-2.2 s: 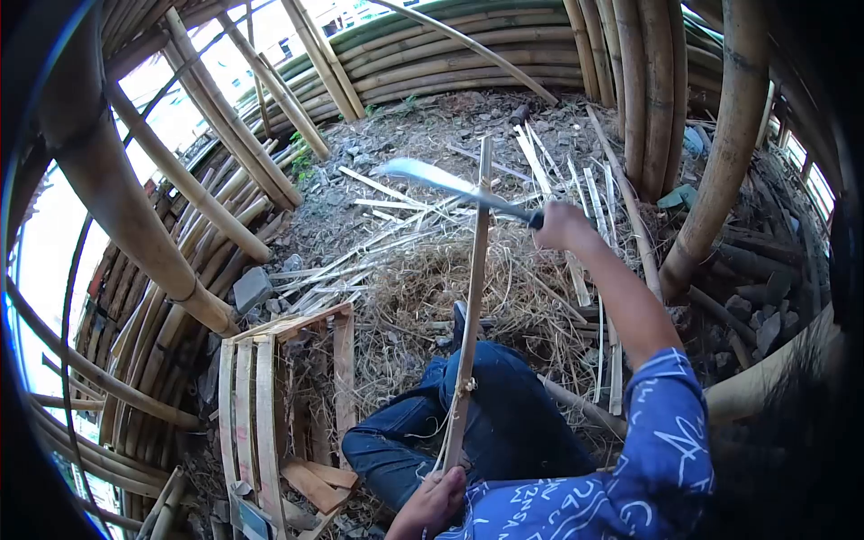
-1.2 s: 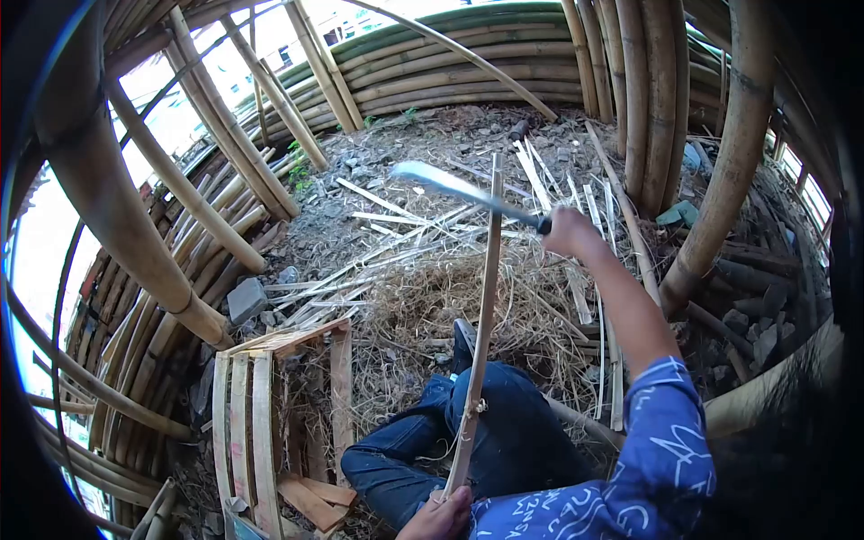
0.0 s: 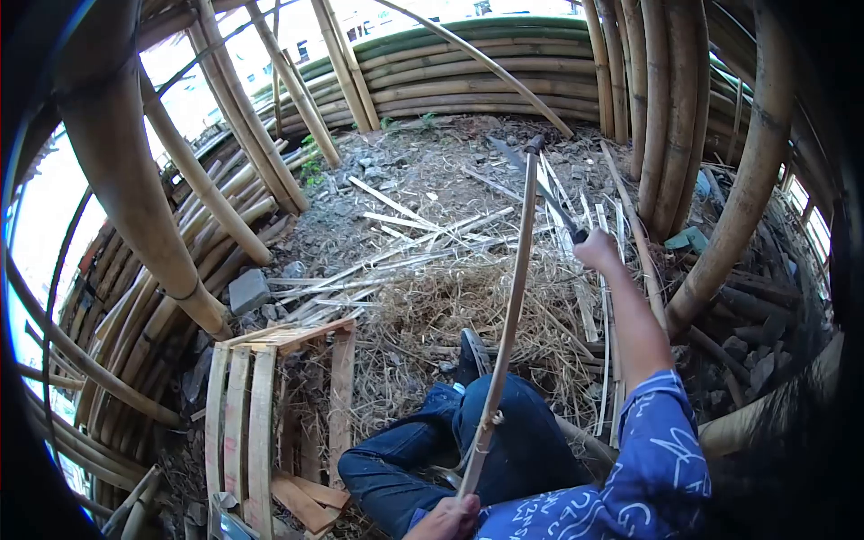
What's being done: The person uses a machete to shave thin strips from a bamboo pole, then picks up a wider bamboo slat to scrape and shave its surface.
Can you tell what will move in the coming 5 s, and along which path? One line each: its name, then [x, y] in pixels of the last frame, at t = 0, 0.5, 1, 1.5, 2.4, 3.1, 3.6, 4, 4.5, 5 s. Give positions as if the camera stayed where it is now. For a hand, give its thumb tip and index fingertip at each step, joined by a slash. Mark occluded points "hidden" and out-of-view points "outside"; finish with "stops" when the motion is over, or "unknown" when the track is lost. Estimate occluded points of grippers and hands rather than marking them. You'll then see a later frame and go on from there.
machete with dark handle: [540, 189] [570, 311] [450, 370] [498, 273] [465, 354] [500, 274] [556, 203] [575, 336] [577, 312] [468, 354]
narrow bamboo strip with node: [510, 324] [502, 330] [504, 329] [507, 337] [513, 330] [497, 330] [520, 335] [545, 325] [523, 321] [512, 331]
left hand: [473, 495]/[472, 516] [461, 493]/[462, 507] [487, 503]/[462, 496] [472, 508]/[460, 495] [468, 515]/[459, 481] [459, 515]/[448, 492] [475, 507]/[467, 488] [482, 492]/[479, 485] [471, 491]/[476, 477] [481, 492]/[478, 488]
right hand: [577, 244]/[587, 244] [553, 363]/[556, 371] [541, 391]/[542, 381] [571, 320]/[572, 314] [559, 354]/[555, 342] [559, 318]/[562, 318] [579, 248]/[587, 249] [562, 363]/[564, 369] [566, 355]/[570, 357] [563, 359]/[560, 345]

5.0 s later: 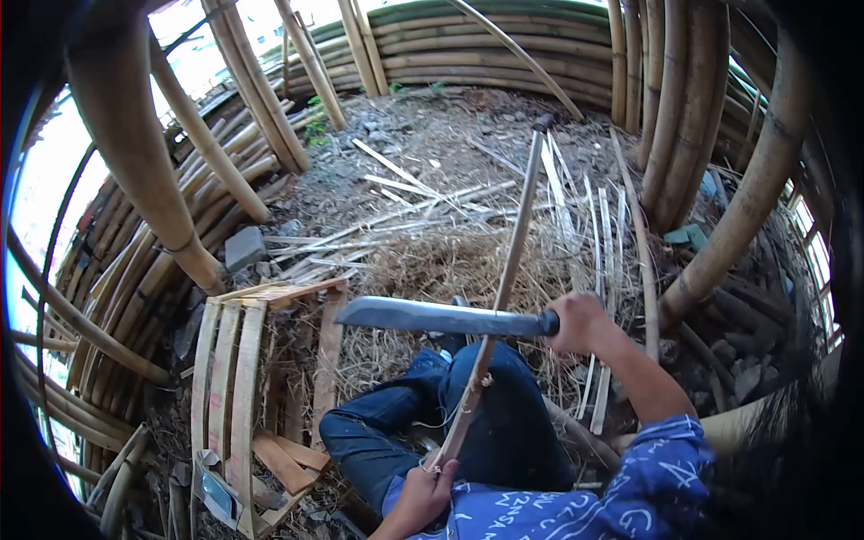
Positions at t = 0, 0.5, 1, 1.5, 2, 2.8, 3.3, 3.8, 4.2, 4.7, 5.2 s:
machete with dark handle: [456, 319] [571, 187] [449, 344] [561, 194] [463, 315] [489, 246] [483, 260] [458, 299] [530, 179] [486, 223] [480, 262]
narrow bamboo strip with node: [502, 300] [499, 317] [503, 306] [497, 321] [508, 305] [506, 307] [506, 312] [491, 305] [495, 312] [496, 314] [508, 319]
left hand: [458, 461]/[455, 458] [447, 471]/[446, 471] [452, 466]/[453, 471] [444, 471]/[445, 474] [451, 466]/[448, 467] [451, 467]/[448, 467] [450, 470]/[450, 468] [437, 486]/[436, 477] [438, 486]/[444, 475] [436, 485]/[436, 462] [429, 484]/[432, 466]
right hand: [551, 334]/[549, 319] [610, 249]/[618, 249] [548, 350]/[547, 334] [609, 257]/[615, 259] [559, 332]/[561, 323] [573, 280]/[574, 271] [570, 286]/[574, 283] [554, 310]/[555, 300] [585, 244]/[590, 239] [569, 273]/[570, 266] [573, 286]/[574, 279]

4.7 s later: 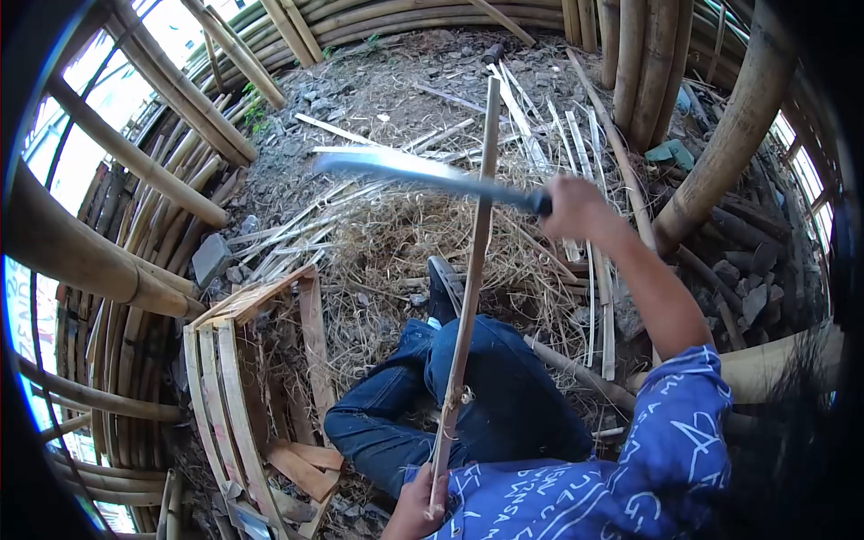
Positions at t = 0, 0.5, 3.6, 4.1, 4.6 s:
machete with dark handle: [439, 177] [440, 226] hidden hidden [484, 147]
narrow bamboo strip with node: [473, 281] [488, 282] hidden hidden [471, 316]
right hand: [550, 220]/[550, 210] [557, 235]/[557, 226] unknown

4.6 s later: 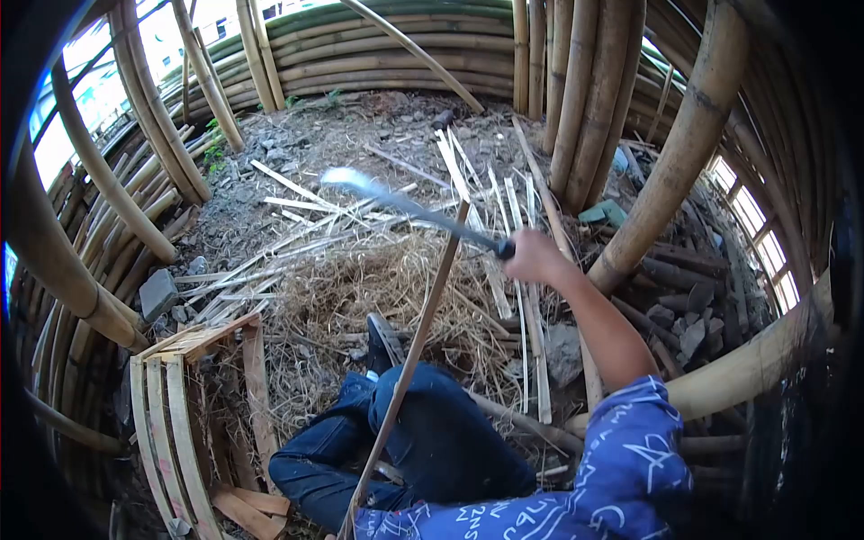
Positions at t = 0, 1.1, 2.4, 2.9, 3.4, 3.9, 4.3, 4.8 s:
machete with dark handle: [425, 213] [568, 326] [381, 386] [402, 355] [389, 376] [408, 355] [421, 324] [412, 355]
narrow bamboo strip with node: [409, 367] [364, 351] [427, 347] [424, 324] [423, 334] [440, 334] [449, 346] [450, 338]
left hand: outside [399, 505]/[368, 501] [425, 401]/[430, 400] [431, 397]/[425, 375] [444, 401]/[433, 387] [461, 400]/[447, 388] [445, 394]/[452, 400] [446, 395]/[450, 395]
right hand: [509, 261]/[512, 254] [545, 378]/[547, 385] [496, 383]/[497, 370] [509, 374]/[507, 360] [495, 389]/[494, 378] [501, 355]/[504, 340] [514, 336]/[517, 322] [507, 354]/[504, 343]

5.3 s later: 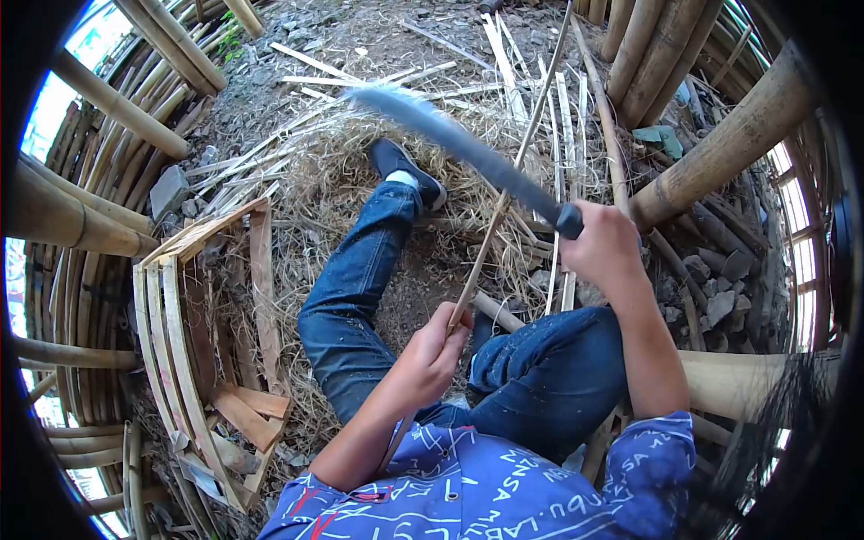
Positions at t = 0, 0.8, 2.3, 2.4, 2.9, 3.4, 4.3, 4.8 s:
machete with dark handle: [479, 155] [501, 155] [511, 214] [513, 206] [564, 137] [622, 125] [684, 150] [674, 160]
narrow bamboo strip with node: [486, 243] [493, 241] [534, 197] [551, 200] [464, 202] [334, 125] [578, 180] [552, 197]
left hand: [464, 324]/[468, 323] [468, 325]/[475, 323] [481, 310]/[512, 320] [486, 311]/[517, 329] [460, 282]/[459, 283] [366, 58]/[368, 61] [570, 99]/[553, 97] [533, 217]/[528, 220]
right hand: [566, 232]/[570, 220] [568, 251]/[570, 238] [609, 235]/[621, 226] [612, 235]/[623, 224] [636, 220]/[642, 218] [649, 227]/[657, 220] [676, 243]/[686, 254] [670, 248]/[682, 259]

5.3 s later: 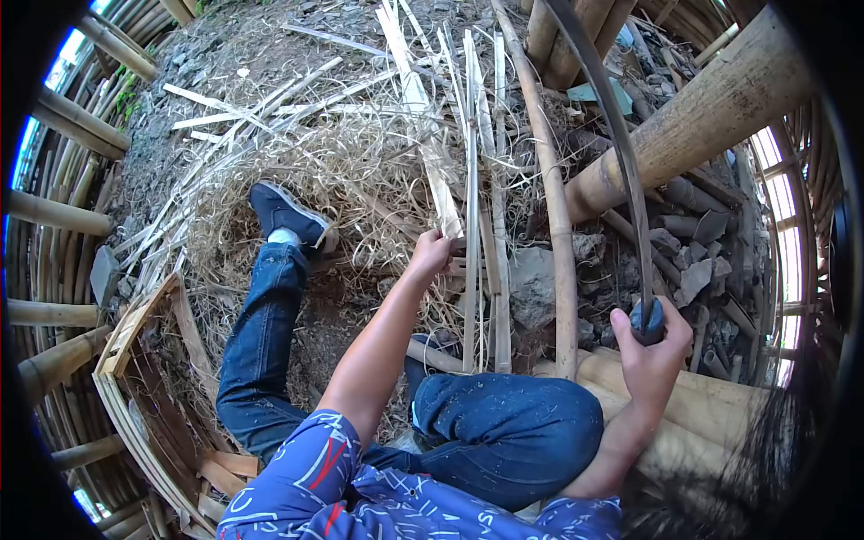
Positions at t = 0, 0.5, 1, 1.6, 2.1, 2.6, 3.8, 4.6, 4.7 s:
machete with dark handle: [624, 148] [581, 131] [521, 140] [456, 145] [322, 204] [317, 257] [344, 276] [330, 277] [312, 284]
wide pale bamboo slat: [425, 128] [344, 211] outside [236, 380] [308, 392] [282, 425] [227, 385] [141, 483] [145, 490]
left hand: [456, 229]/[455, 236] [431, 261]/[438, 269] [321, 427]/[338, 415] outside/[146, 527] outside/[246, 536] [265, 514]/[231, 489] outside unknown
right hand: [618, 307]/[638, 321] [608, 315]/[627, 325] [584, 318]/[604, 316] [543, 332]/[560, 327] [477, 368]/[502, 354] [460, 379]/[481, 367] [471, 371]/[489, 353] [457, 367]/[467, 339] [444, 379]/[454, 352]

